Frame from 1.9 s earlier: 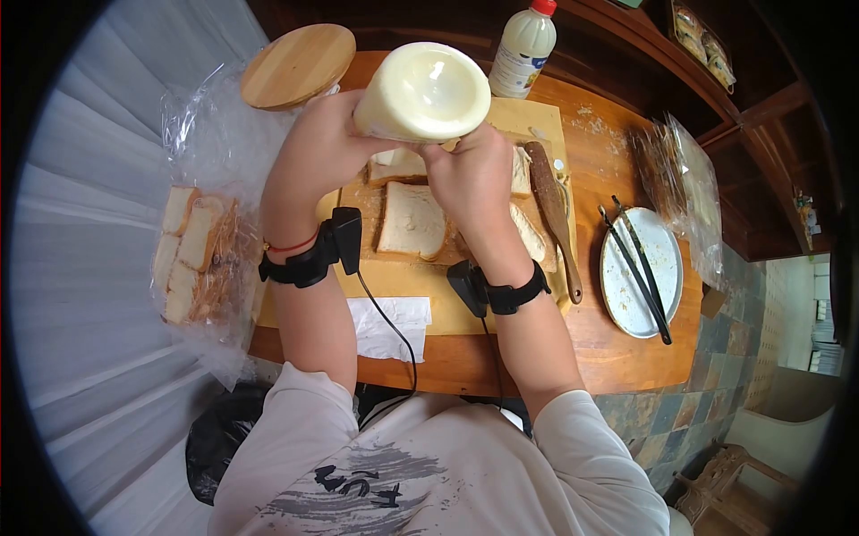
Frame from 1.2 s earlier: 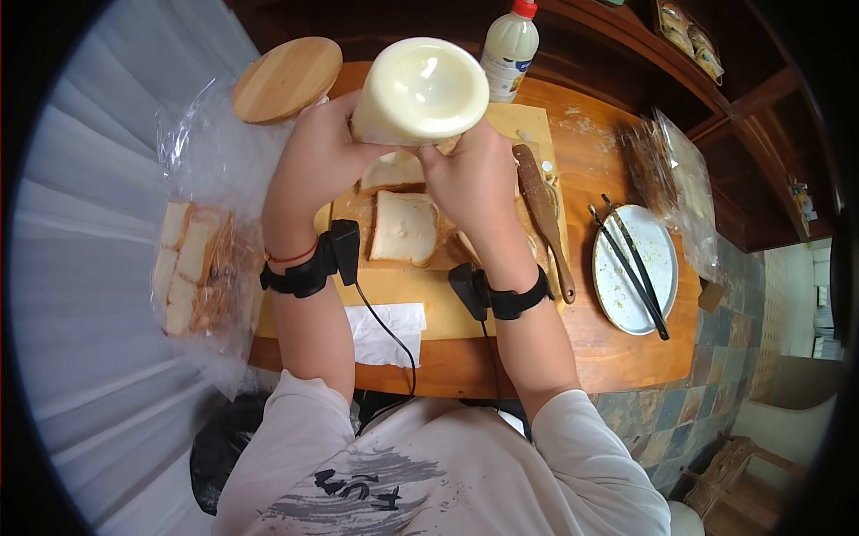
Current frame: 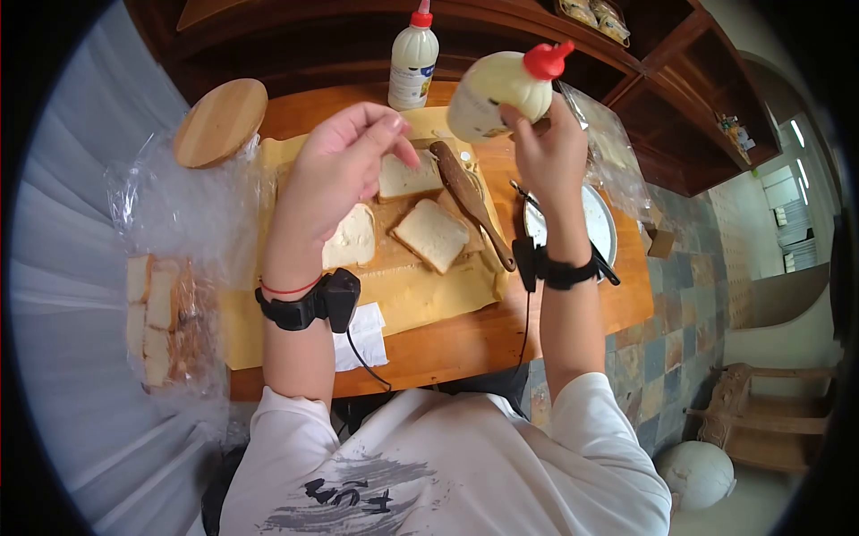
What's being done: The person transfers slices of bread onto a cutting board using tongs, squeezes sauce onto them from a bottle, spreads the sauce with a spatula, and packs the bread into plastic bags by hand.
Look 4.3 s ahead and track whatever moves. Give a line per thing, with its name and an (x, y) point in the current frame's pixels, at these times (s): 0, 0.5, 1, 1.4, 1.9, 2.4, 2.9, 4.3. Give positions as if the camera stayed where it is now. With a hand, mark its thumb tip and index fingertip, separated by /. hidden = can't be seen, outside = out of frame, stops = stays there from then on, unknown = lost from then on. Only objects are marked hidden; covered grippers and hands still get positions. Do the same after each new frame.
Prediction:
sauce squeeze bottle with red cap: (502, 94) (517, 119) stops
wooden spatula: (471, 201) (471, 201) (471, 201) (469, 190) (458, 172) (373, 195) (361, 202) (381, 177)
left hand: (396, 119)/(409, 134) (310, 98)/(337, 103) (261, 100)/(292, 100) (255, 100)/(284, 104) (229, 105)/(260, 104) (226, 105)/(254, 102) (235, 103)/(263, 101) (250, 100)/(275, 103)
right hand: (507, 113)/(521, 98) (519, 117)/(537, 122) (499, 183)/(519, 176) (505, 236)/(511, 231) (498, 201)/(491, 185) (430, 203)/(406, 188) (422, 200)/(398, 189) (435, 186)/(413, 175)

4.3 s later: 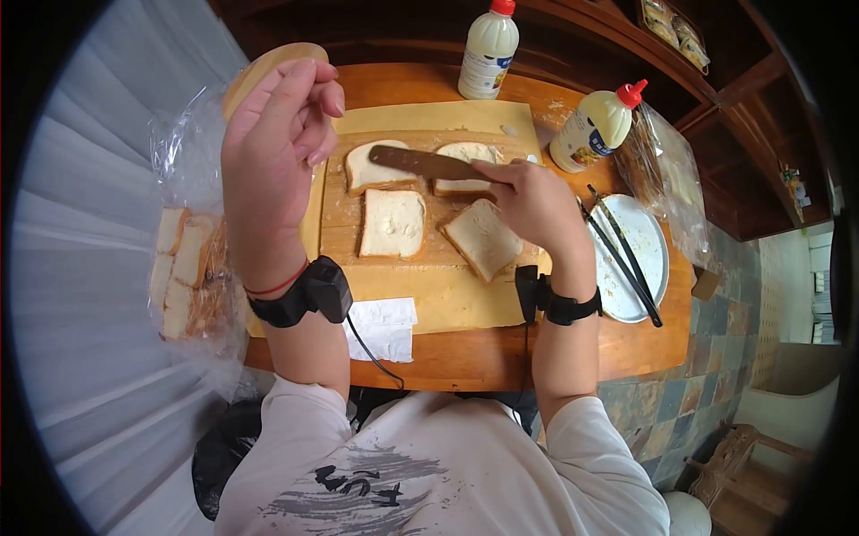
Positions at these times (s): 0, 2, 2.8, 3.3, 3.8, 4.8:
wooden spatula: (440, 166) (419, 175) (445, 168) (429, 175) (424, 179) (445, 162)
right hand: (497, 188)/(475, 171) (485, 193)/(466, 171) (502, 189)/(483, 169) (481, 195)/(462, 176) (480, 198)/(462, 177) (505, 186)/(488, 166)

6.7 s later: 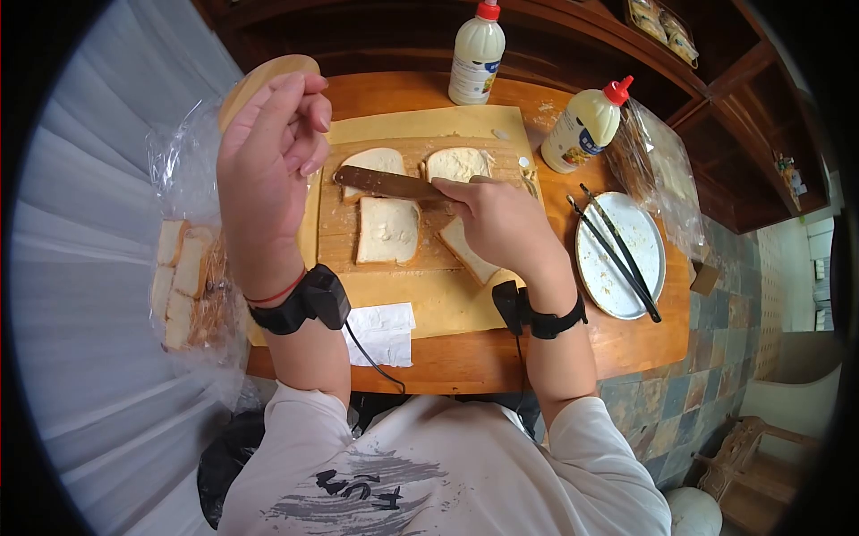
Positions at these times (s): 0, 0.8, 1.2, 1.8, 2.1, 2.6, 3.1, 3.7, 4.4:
wooden spatula: (407, 188) (435, 172) (411, 187) (414, 184) (453, 158) (436, 170) (429, 176) (505, 151) (509, 152)
right hand: (465, 204)/(448, 186) (486, 198)/(470, 178) (466, 206)/(448, 186) (468, 203)/(453, 185) (498, 186)/(483, 165) (490, 193)/(475, 172) (483, 197)/(466, 178) (551, 177)/(540, 159) (548, 199)/(540, 172)

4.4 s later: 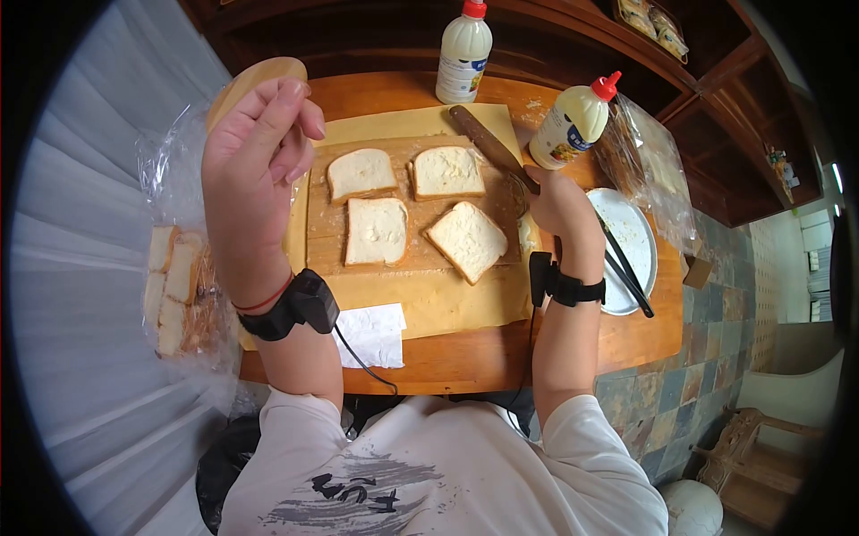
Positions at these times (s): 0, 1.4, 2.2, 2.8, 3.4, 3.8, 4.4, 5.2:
clear plastic bag: (655, 165) (668, 174) (717, 146) (210, 341) (285, 387) (325, 392) (341, 380) (327, 372)
right hand: (536, 196)/(529, 170) (681, 239)/(698, 229) (763, 202)/(767, 194) (361, 363)/(342, 359) (396, 409)/(369, 388) (408, 415)/(387, 397) (424, 414)/(402, 387) (423, 411)/(400, 383)

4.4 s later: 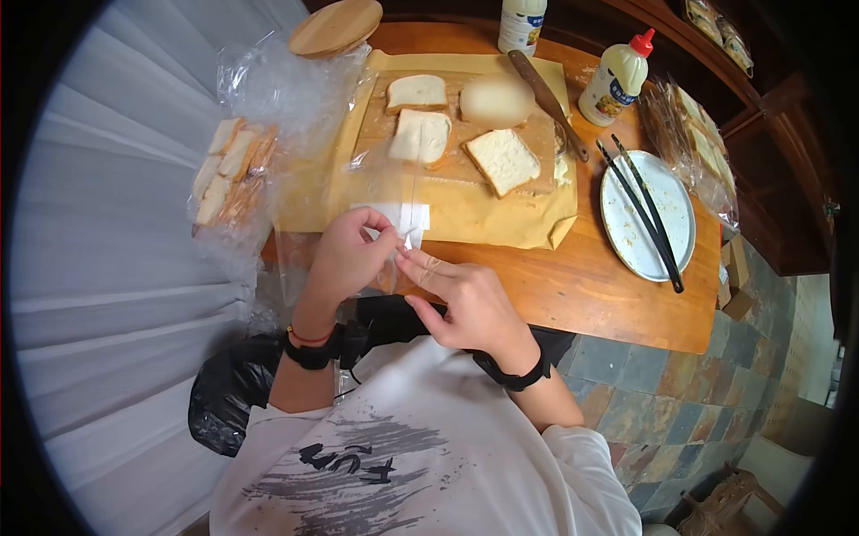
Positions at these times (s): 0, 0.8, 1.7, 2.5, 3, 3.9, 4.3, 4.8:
clear plastic bag: (344, 217) (340, 213) (349, 240) (349, 209) (366, 212) (372, 201) (353, 201) (345, 202)
black tongs: (644, 212) (644, 212) (644, 212) (644, 212) (641, 197) (566, 238) (546, 222) (559, 233)
left hand: (393, 235)/(389, 235) (393, 227)/(390, 232) (398, 269)/(389, 265) (354, 230)/(348, 228) (370, 236)/(363, 235) (375, 226)/(371, 216) (380, 238)/(376, 226) (371, 231)/(366, 228)
right hand: (419, 300)/(404, 264) (419, 298)/(403, 259) (437, 246)/(436, 258) (507, 234)/(510, 244) (650, 237)/(671, 225) (591, 271)/(586, 283) (559, 244)/(555, 258) (580, 278)/(568, 286)

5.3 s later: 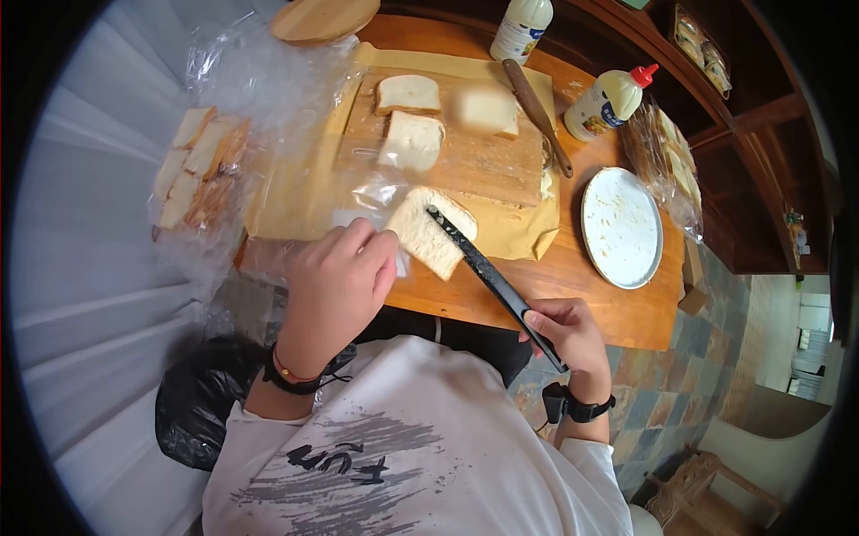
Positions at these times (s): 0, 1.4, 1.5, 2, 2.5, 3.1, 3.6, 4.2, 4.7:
clear plastic bag: (329, 214) (318, 211) (317, 211) (320, 227) (317, 228) (317, 225) (361, 226) (338, 219) (317, 218)
black tongs: (494, 283) (470, 283) (468, 283) (477, 265) (449, 282) (435, 280) (439, 270) (424, 263) (413, 259)
slice of white bread: (432, 230) (407, 231) (403, 231) (406, 205) (389, 229) (373, 230) (373, 220) (359, 209) (344, 204)
left hand: (386, 253)/(387, 249) (363, 249)/(361, 241) (362, 250)/(361, 241) (372, 282)/(366, 278) (379, 258)/(375, 255) (358, 252)/(354, 249) (373, 269)/(369, 264) (385, 267)/(379, 267) (400, 284)/(394, 282)
right hand: (527, 314)/(520, 326) (500, 307)/(495, 319) (502, 309)/(495, 320) (506, 287)/(496, 303) (480, 302)/(473, 315) (468, 301)/(460, 307) (461, 292)/(454, 299) (452, 283)/(446, 296) (446, 279)/(440, 291)

